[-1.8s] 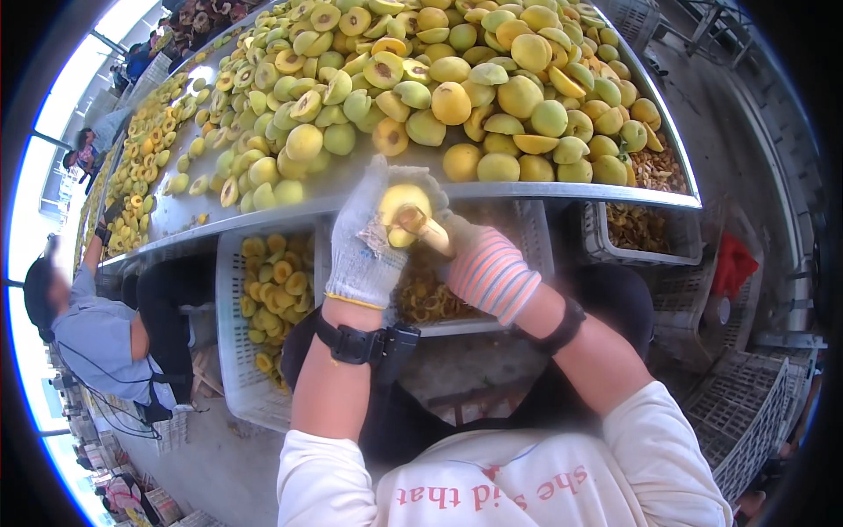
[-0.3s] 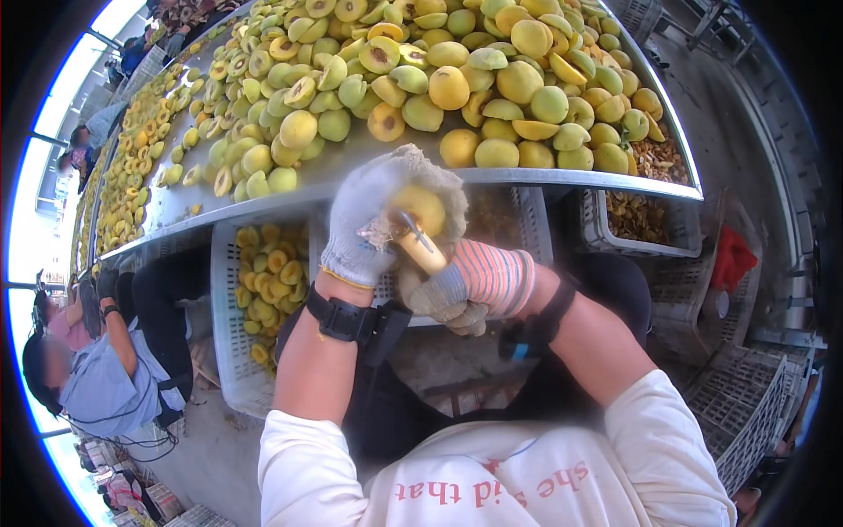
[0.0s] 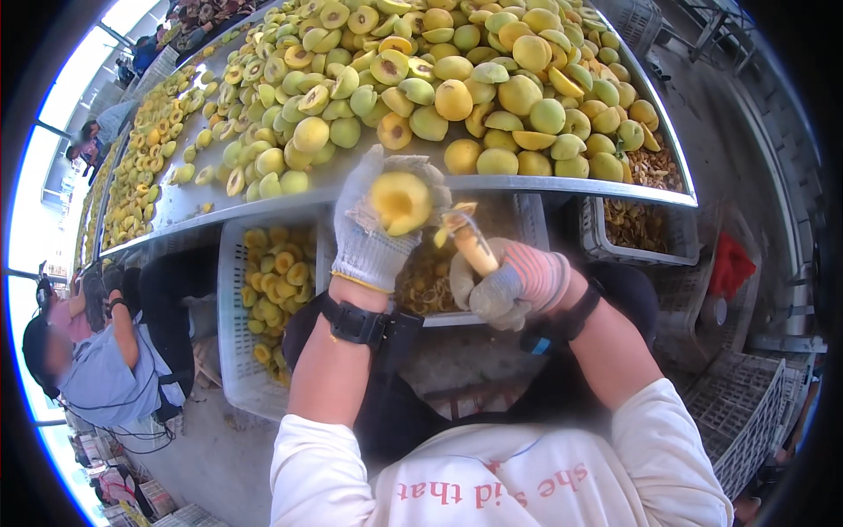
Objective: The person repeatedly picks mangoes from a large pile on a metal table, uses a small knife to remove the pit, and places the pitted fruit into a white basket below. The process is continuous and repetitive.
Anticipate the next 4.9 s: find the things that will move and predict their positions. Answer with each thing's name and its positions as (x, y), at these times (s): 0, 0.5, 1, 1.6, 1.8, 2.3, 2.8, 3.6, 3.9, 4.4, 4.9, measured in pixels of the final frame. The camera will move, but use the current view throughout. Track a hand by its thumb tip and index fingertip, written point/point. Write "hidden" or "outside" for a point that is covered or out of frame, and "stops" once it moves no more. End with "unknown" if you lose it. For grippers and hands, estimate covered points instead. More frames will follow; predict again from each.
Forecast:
small wooden-handled pitting knife: (472, 245) (491, 250) (475, 203) (436, 223) (439, 227) (444, 230) (442, 237) (454, 241) (479, 242) (500, 247) (516, 214)
orange-yellow fruit half: (394, 130) (394, 130) (397, 157) (408, 199) (412, 205) (418, 211) (418, 212) (442, 200) (462, 194) (326, 201) hidden
left hand: (376, 156)/(417, 161) (343, 134)/(330, 134) (385, 147)/(388, 136) (364, 149)/(417, 155) (375, 147)/(425, 163) (384, 146)/(434, 172) (380, 146)/(432, 167) (397, 151)/(454, 161) (418, 145)/(474, 156) (276, 168)/(310, 161) (462, 164)/(471, 139)
right hand: (465, 302)/(464, 297) (516, 265)/(515, 256) (456, 241)/(467, 217) (425, 253)/(439, 227) (447, 251)/(457, 230) (446, 255)/(453, 237) (424, 270)/(432, 253) (442, 287)/(454, 293) (465, 289)/(474, 292) (502, 266)/(506, 254) (523, 239)/(534, 226)

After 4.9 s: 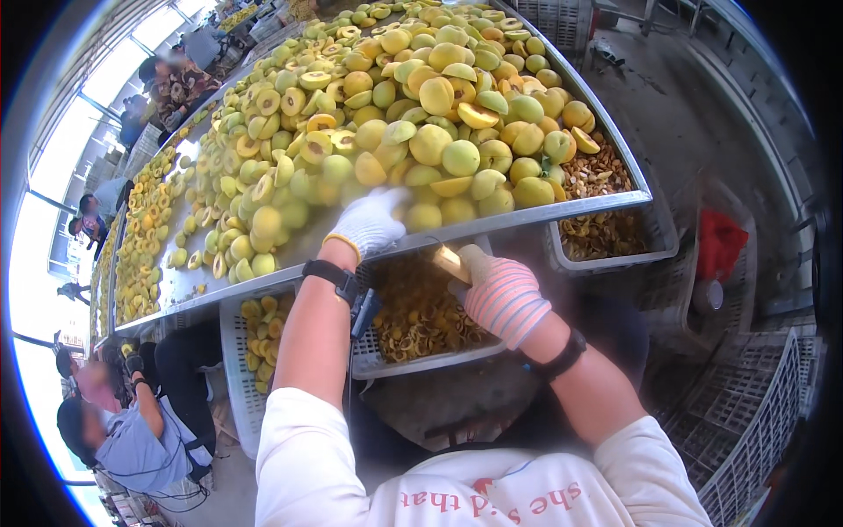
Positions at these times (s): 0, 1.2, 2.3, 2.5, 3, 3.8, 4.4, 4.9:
small wooden-handled pitting knife: (449, 262) (394, 258) (387, 299) (410, 301) (421, 272) (369, 255) (373, 228) (370, 260)
orange-yellow fruit half: (399, 208) (329, 225) (369, 255) (335, 264) hidden hidden hidden hidden
yellow fruit half: (370, 169) (370, 169) (370, 169) (370, 169) (353, 202) (340, 262) (298, 254) (320, 255)
yellow fruit half with dark pit: hidden hidden hidden hidden hidden (370, 260) (380, 202) (382, 220)
left hand: (399, 223)/(407, 196) (293, 212)/(330, 192) (329, 224)/(378, 219) (295, 234)/(342, 222) (365, 201)/(338, 190) (323, 244)/(346, 240) (301, 243)/(310, 222) (334, 256)/(321, 223)
right hand: (460, 285)/(470, 269) (387, 291)/(405, 271) (386, 342)/(387, 331) (420, 336)/(425, 325) (433, 292)/(442, 276) (335, 292)/(353, 241) (353, 249)/(374, 230) (375, 284)/(382, 257)

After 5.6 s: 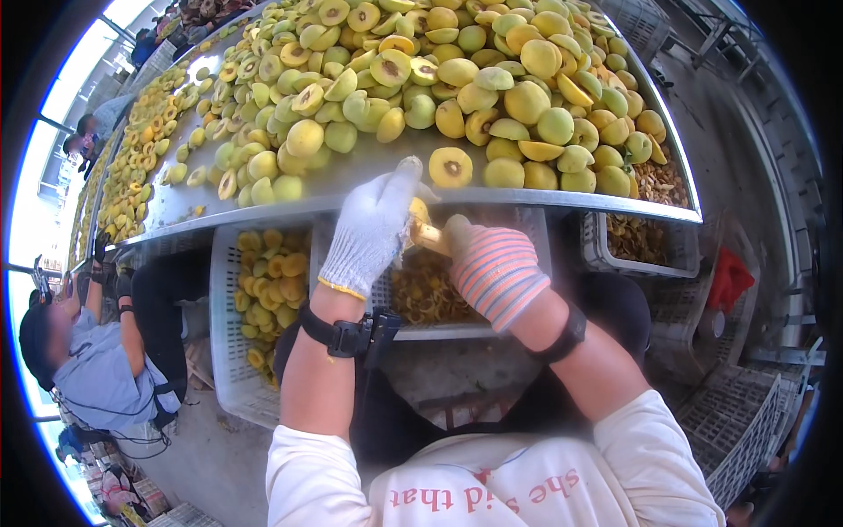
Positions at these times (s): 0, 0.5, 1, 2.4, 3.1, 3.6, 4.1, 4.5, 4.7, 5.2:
small wooden-handled pitting knife: (429, 237) (437, 242) (427, 256) (500, 239) (449, 219) (429, 239) (439, 245) (444, 253) (444, 257) (448, 259)
yellow fruit half with dark pit: (450, 167) (450, 167) (450, 167) (450, 167) (402, 205) (403, 221) (426, 207) (441, 214) (445, 225) (448, 223)
left hand: (407, 165)/(423, 188) (381, 160)/(424, 168) (367, 151)/(435, 172) (423, 147)/(397, 137) (359, 161)/(406, 156) (353, 164)/(411, 173) (397, 178)/(424, 176) (431, 182)/(437, 178) (455, 188)/(448, 189) (447, 182)/(453, 197)
right hand: (454, 250)/(460, 242) (415, 283)/(425, 274) (423, 309)/(441, 314) (500, 270)/(515, 249) (426, 255)/(444, 230) (423, 270)/(431, 241) (419, 296)/(430, 287) (412, 301)/(428, 293) (413, 301)/(434, 299) (424, 307)/(445, 309)

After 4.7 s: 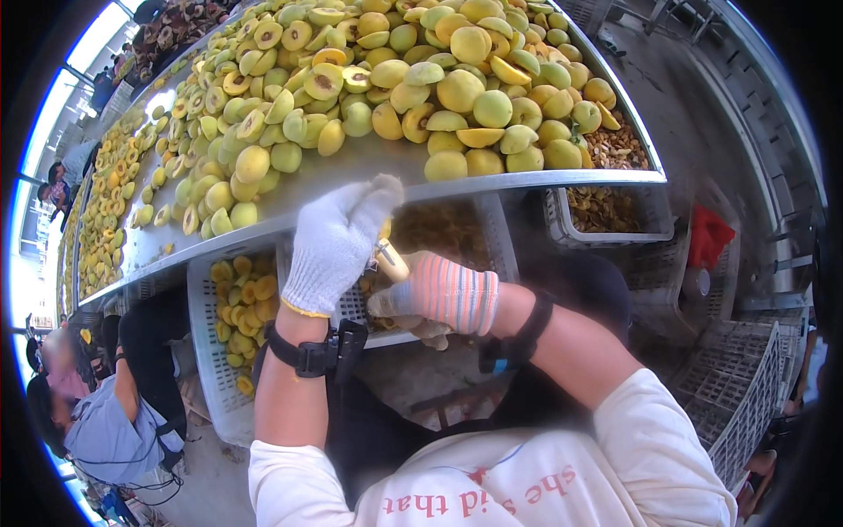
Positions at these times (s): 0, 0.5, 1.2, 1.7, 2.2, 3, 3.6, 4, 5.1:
small wooden-handled pitting knife: (390, 260) (392, 261) (392, 261) (395, 266) (393, 268) (394, 280) (483, 235) (521, 206) (359, 267)
yellow fruit half with dark pit: (385, 228) (386, 226) (382, 226) (394, 233) (397, 237) (393, 252) (273, 261) hidden hidden
yellow-green fruit half: (445, 167) (445, 167) (445, 167) (445, 167) (445, 167) (445, 167) (445, 167) (447, 154) (331, 234)
left hand: (387, 190)/(385, 192) (378, 185)/(391, 199) (366, 177)/(392, 198) (384, 184)/(401, 204) (401, 180)/(411, 213) (376, 183)/(417, 228) (247, 214)/(267, 216) (455, 160)/(407, 147) (294, 193)/(324, 197)
right hand: (364, 308)/(387, 303) (375, 312)/(398, 311) (371, 311)/(397, 310) (377, 320)/(404, 319) (378, 317)/(410, 324) (394, 336)/(403, 336) (467, 282)/(474, 279) (485, 236)/(491, 234) (347, 313)/(358, 307)

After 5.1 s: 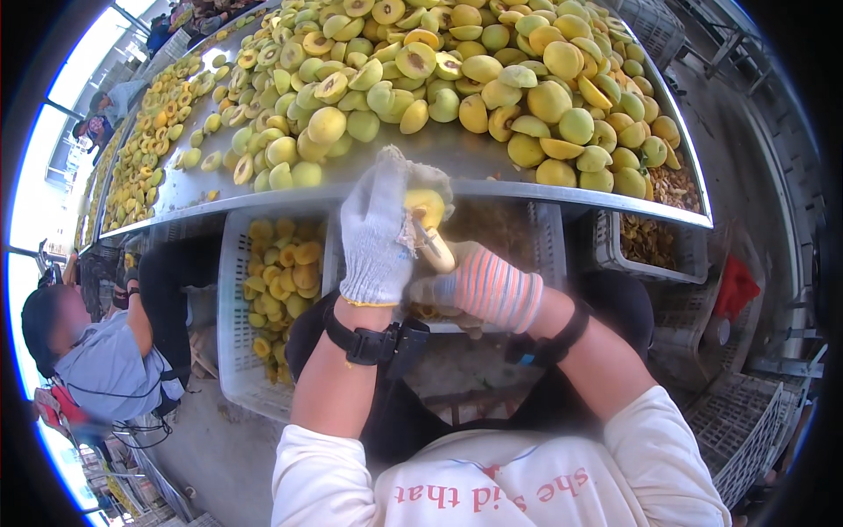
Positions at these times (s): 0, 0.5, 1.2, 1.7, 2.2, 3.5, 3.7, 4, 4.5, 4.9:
small wooden-handled pitting knife: (435, 248) (503, 242) (598, 220) (541, 201) (446, 228) (499, 196) (491, 221) (491, 225) (511, 221) (515, 239)
golden fruit half: (561, 149) (561, 149) (560, 148) (516, 189) (417, 200) (445, 186) (449, 194) (453, 208) (447, 217) hidden
left hand: (392, 159)/(415, 172) (406, 156)/(443, 157) (570, 162)/(541, 134) (490, 219)/(482, 147) (369, 154)/(425, 156) (433, 171)/(442, 161) (434, 173)/(438, 167) (443, 187)/(450, 182) (437, 192)/(439, 185) (278, 196)/(253, 175)
right hand: (414, 291)/(423, 287) (495, 300)/(497, 293) (569, 244)/(569, 242) (505, 223)/(498, 215) (429, 261)/(435, 226) (484, 232)/(499, 204) (489, 246)/(499, 215) (497, 246)/(501, 221) (523, 245)/(527, 230) (506, 266)/(518, 243)

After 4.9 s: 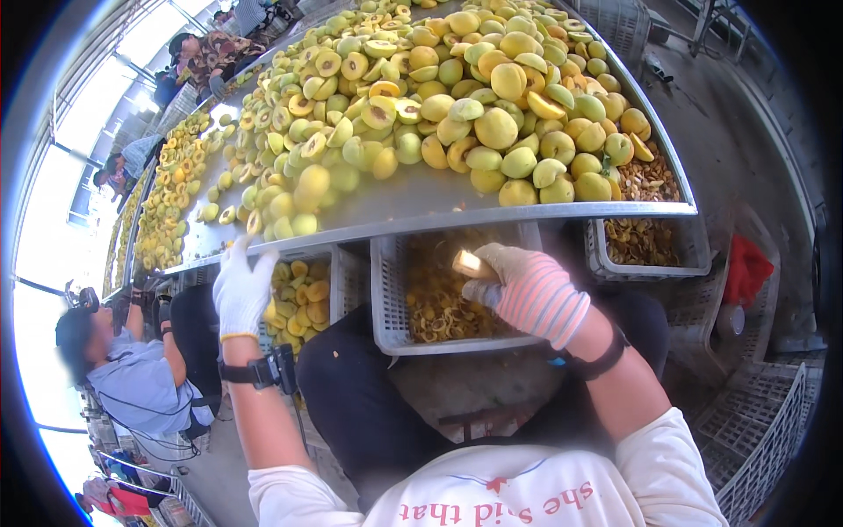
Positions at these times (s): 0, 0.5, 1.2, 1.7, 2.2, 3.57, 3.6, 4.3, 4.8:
small wooden-handled pitting knife: (470, 265) (478, 231) (424, 244) (426, 265) (414, 276) (450, 253) (452, 250) (420, 260) (418, 274)
yellow fruit half: (383, 162) (388, 174) (383, 247) (389, 255) (390, 253) hidden hidden hidden hidden
small yellow-green fruit half: hidden hidden hidden (346, 219) (346, 219) (360, 208) (363, 205) (390, 253) (392, 262)
left hand: (272, 250)/(253, 233) (388, 181)/(381, 169) (348, 209)/(387, 199) (370, 214)/(382, 205) (371, 211)/(394, 220) (379, 209)/(365, 196) (379, 205)/(367, 193) (343, 214)/(384, 217) (349, 213)/(389, 228)
right hand: (461, 290)/(475, 268) (465, 252)/(474, 237) (405, 274)/(420, 246) (426, 294)/(431, 268) (400, 315)/(406, 305) (436, 287)/(449, 270) (434, 282)/(448, 265) (406, 291)/(428, 270) (411, 301)/(421, 283)

